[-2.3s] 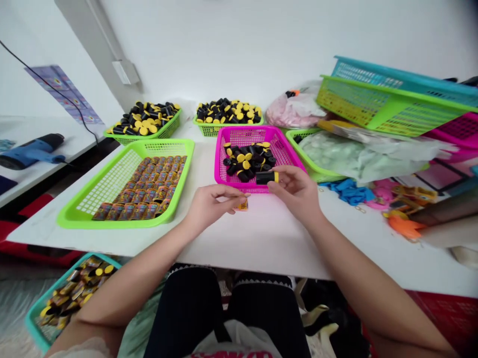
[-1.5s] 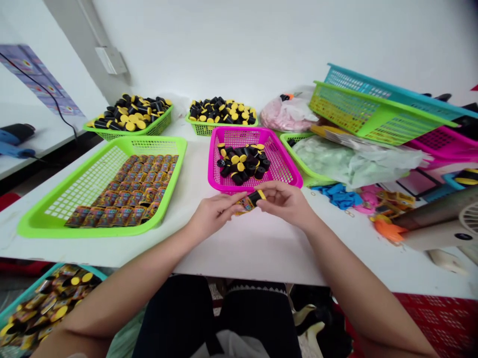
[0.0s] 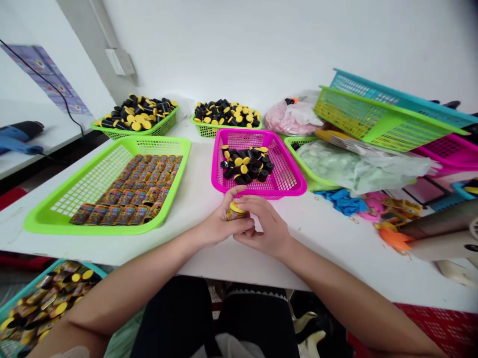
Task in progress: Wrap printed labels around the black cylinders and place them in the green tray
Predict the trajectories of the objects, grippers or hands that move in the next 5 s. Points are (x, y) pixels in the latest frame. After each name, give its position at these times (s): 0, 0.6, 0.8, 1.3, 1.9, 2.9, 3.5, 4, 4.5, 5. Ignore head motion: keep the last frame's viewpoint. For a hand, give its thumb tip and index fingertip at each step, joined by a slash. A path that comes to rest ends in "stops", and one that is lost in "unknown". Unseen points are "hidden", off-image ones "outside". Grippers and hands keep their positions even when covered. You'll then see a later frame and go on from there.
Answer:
black cylinder with yellow cap: (237, 209) (232, 217) (201, 211) (90, 188) hidden hidden hidden hidden hidden hidden
printed label sleeve: (235, 214) (230, 221) (199, 217) (90, 191) hidden hidden hidden hidden hidden hidden
black cylinder with yellow cap: hidden hidden hidden (261, 179) (284, 177) (272, 189) (264, 197) (251, 199) (255, 201) (256, 210)
printed label sleeve: hidden hidden hidden hidden hidden (252, 202) (250, 206) (236, 203) (241, 204) (246, 210)
left hand: (252, 223)/(245, 191) (253, 234)/(250, 192) (212, 217)/(204, 202) (106, 186)/(100, 186) (218, 218)/(229, 213) (254, 205)/(253, 197) (245, 202)/(250, 192) (252, 213)/(242, 185) (253, 217)/(248, 191) (253, 213)/(256, 204)
right hand: (237, 225)/(236, 206) (235, 234)/(233, 220) (240, 208)/(243, 184) (261, 187)/(258, 182) (278, 178)/(286, 170) (278, 187)/(289, 189) (273, 189)/(284, 199) (259, 208)/(271, 207) (260, 208)/(260, 191) (265, 209)/(254, 201)

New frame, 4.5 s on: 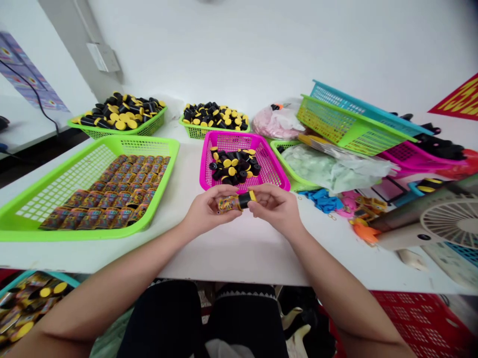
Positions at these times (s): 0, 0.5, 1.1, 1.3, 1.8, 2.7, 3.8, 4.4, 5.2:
black cylinder with yellow cap: (243, 201) (243, 209) (229, 208) (228, 208) (224, 214) (88, 164) hidden hidden hidden
printed label sleeve: (229, 204) (234, 209) (227, 214) (226, 214) (221, 218) hidden hidden hidden hidden
black cylinder with yellow cap: hidden hidden hidden hidden hidden (234, 174) (265, 168) (257, 175) (265, 173)
small stack of printed labels: (221, 211) (221, 211) (221, 211) (221, 211) (221, 211) (221, 211) (221, 211) (209, 256) (208, 225)
left hand: (240, 216)/(236, 191) (240, 212)/(244, 204) (243, 222)/(238, 188) (244, 223)/(242, 190) (241, 232)/(241, 189) (105, 171)/(104, 167) (159, 170)/(160, 168) (204, 292)/(216, 272) (234, 203)/(236, 202)
right hand: (246, 207)/(246, 191) (252, 208)/(241, 201) (229, 224)/(224, 204) (229, 225)/(224, 204) (229, 230)/(220, 221) (233, 178)/(232, 177) (260, 175)/(268, 164) (254, 182)/(257, 172) (260, 180)/(268, 169)

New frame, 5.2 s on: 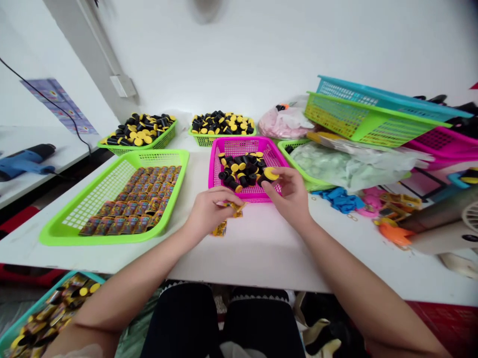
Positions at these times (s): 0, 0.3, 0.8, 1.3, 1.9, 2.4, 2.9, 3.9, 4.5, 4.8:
black cylinder with yellow cap: (270, 176) (261, 183) (246, 195) (239, 210) (229, 211) (227, 212) (131, 163) hidden hidden hidden
printed label sleeve: (235, 208) (240, 207) (236, 203) (236, 216) (227, 216) (226, 217) (130, 169) hidden hidden hidden
black cylinder with yellow cap: hidden hidden hidden hidden hidden hidden (237, 177) (267, 173) (263, 176) (263, 176)
left hand: (241, 207)/(243, 206) (238, 209)/(240, 190) (238, 208)/(223, 176) (237, 212)/(224, 175) (245, 222)/(241, 187) (243, 223)/(234, 183) (147, 169)/(137, 165) (227, 257)/(226, 231) (208, 234)/(219, 229) (213, 222)/(220, 219)
right hand: (265, 183)/(272, 172) (264, 185)/(260, 169) (246, 202)/(239, 189) (253, 216)/(231, 199) (229, 227)/(222, 207) (232, 224)/(223, 212) (232, 183)/(234, 182) (268, 178)/(275, 169) (266, 182)/(272, 171) (265, 181)/(272, 171)

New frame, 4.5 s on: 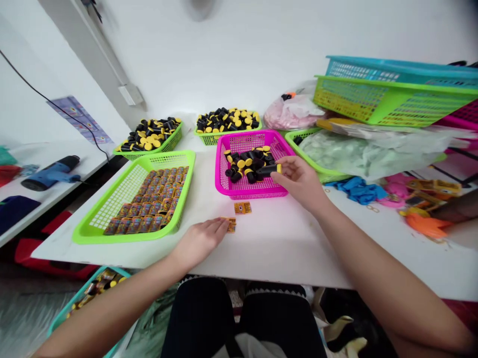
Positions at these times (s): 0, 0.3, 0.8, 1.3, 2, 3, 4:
black cylinder with yellow cap: (269, 170) (269, 170) (260, 184) (254, 192) (240, 201) (232, 207) hidden
printed label sleeve: hidden (225, 220) (240, 198) (241, 199) (236, 204) (230, 212) hidden
left hand: (217, 230)/(228, 226) (221, 218)/(228, 215) (240, 194)/(245, 195) (234, 202)/(247, 190) (245, 212)/(228, 171) (245, 218)/(241, 175) (166, 194)/(163, 191)
right hand: (272, 176)/(278, 164) (271, 176)/(278, 165) (265, 187)/(266, 176) (259, 195)/(260, 183) (247, 202)/(250, 193) (237, 221)/(225, 204) (254, 182)/(251, 183)

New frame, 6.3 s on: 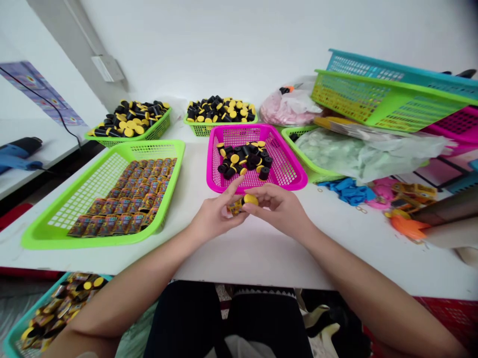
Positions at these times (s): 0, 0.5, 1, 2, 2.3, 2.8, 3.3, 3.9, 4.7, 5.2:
black cylinder with yellow cap: (245, 203) (237, 196) (233, 208) (146, 204) hidden hidden hidden hidden hidden hidden
printed label sleeve: (236, 207) (236, 202) (231, 214) (144, 211) hidden hidden hidden hidden hidden hidden
black cylinder with yellow cap: hidden hidden hidden hidden hidden (262, 168) (262, 190) (251, 200) (273, 177) (254, 198)
printed label sleeve: hidden hidden hidden hidden hidden hidden hidden (219, 235) (241, 197) (240, 203)
small stack of printed labels: (219, 225) (219, 225) (219, 225) (219, 225) (219, 225) (219, 225) (219, 236) stops
left hand: (245, 216)/(243, 176) (246, 206)/(214, 163) (244, 214)/(226, 168) (164, 215)/(152, 206) (144, 173)/(138, 169) (140, 181)/(136, 180) (222, 269)/(219, 238) (209, 246)/(216, 250) (239, 190)/(238, 205) (236, 203)/(245, 194)
right hand: (243, 209)/(246, 195) (245, 214)/(237, 195) (234, 224)/(227, 212) (242, 183)/(239, 176) (240, 176)/(234, 170) (254, 168)/(256, 150) (265, 197)/(261, 183) (255, 207)/(246, 195) (279, 184)/(276, 168) (260, 202)/(253, 189)

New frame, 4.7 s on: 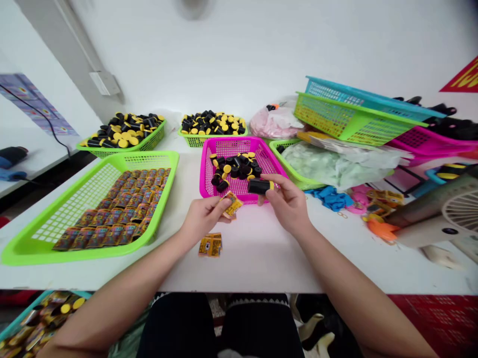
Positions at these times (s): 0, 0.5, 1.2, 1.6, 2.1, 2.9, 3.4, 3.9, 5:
black cylinder with yellow cap: (261, 186) (245, 206) (226, 204) (224, 218) (222, 213) hidden hidden hidden hidden
printed label sleeve: (232, 205) (232, 210) (222, 208) (222, 223) (219, 220) hidden hidden hidden hidden
black cylinder with yellow cap: hidden hidden hidden hidden hidden (256, 174) (263, 189) (258, 193) (243, 203)
printed label sleeve: hidden hidden hidden hidden hidden hidden hidden (210, 242) (235, 214)
left hand: (230, 198)/(230, 212) (228, 210)/(236, 202) (235, 212)/(214, 199) (242, 229)/(232, 207) (235, 225)/(222, 207) (125, 197)/(116, 196) (221, 294)/(218, 260) (197, 257)/(212, 251) (231, 219)/(220, 182)
right hand: (266, 192)/(263, 177) (250, 208)/(243, 196) (229, 226)/(226, 199) (227, 234)/(222, 219) (228, 229)/(221, 220) (249, 181)/(249, 178) (254, 191)/(258, 180) (251, 196)/(253, 186) (247, 200)/(265, 208)

